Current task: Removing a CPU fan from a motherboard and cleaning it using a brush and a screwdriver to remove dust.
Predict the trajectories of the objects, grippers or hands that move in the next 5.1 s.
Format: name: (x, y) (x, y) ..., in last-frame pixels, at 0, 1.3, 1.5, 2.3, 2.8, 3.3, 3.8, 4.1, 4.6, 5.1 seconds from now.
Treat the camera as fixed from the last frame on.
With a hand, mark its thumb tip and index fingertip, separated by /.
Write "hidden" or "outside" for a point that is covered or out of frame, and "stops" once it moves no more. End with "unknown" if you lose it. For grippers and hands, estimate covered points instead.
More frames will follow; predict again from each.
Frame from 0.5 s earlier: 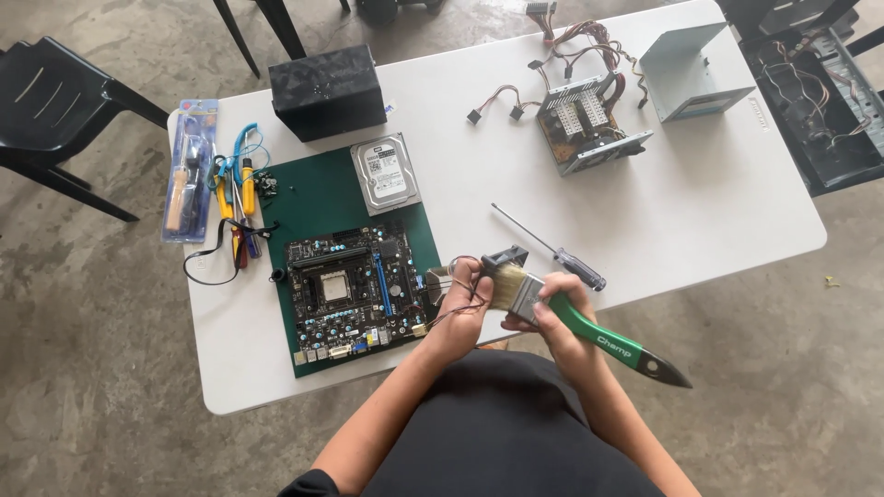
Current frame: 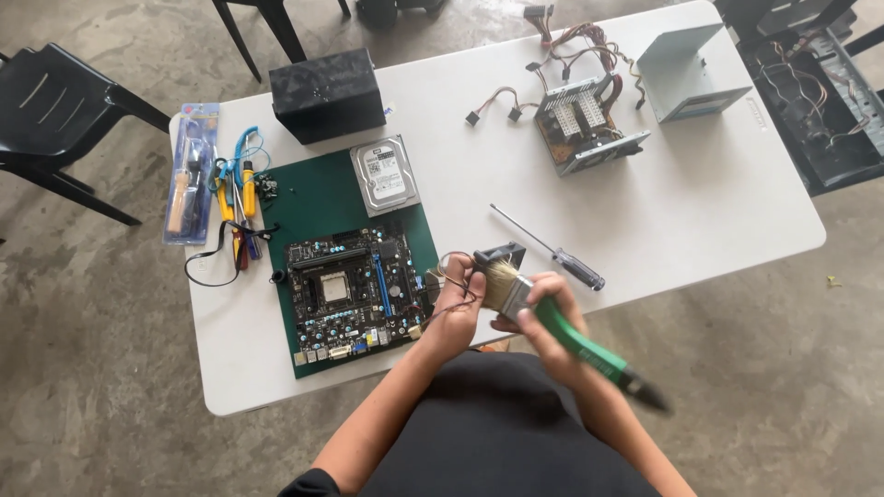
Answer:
black CPU fan with wires: (497, 262) (509, 236) (510, 232) (481, 233) (484, 240) (472, 248) (466, 235) (472, 251) (451, 265) (343, 260)
green-handled paintbrush: (566, 331) (590, 279) (598, 272) (561, 274) (552, 266) (574, 239) (555, 240) (554, 250) (539, 273) (441, 281)
left hand: (483, 276)/(479, 267) (487, 249)/(491, 242) (495, 250)/(493, 243) (473, 242)/(472, 245) (471, 245)/(474, 248) (454, 244)/(457, 246) (451, 236)/(449, 238) (459, 249)/(456, 250) (435, 260)/(433, 257) (358, 258)/(342, 248)
right hand: (525, 312)/(533, 303) (550, 267)/(547, 252) (552, 270)/(552, 255) (518, 270)/(512, 261) (517, 258)/(516, 249) (540, 239)/(532, 228) (522, 234)/(519, 223) (524, 246)/(518, 233) (505, 278)/(500, 260) (415, 282)/(410, 264)

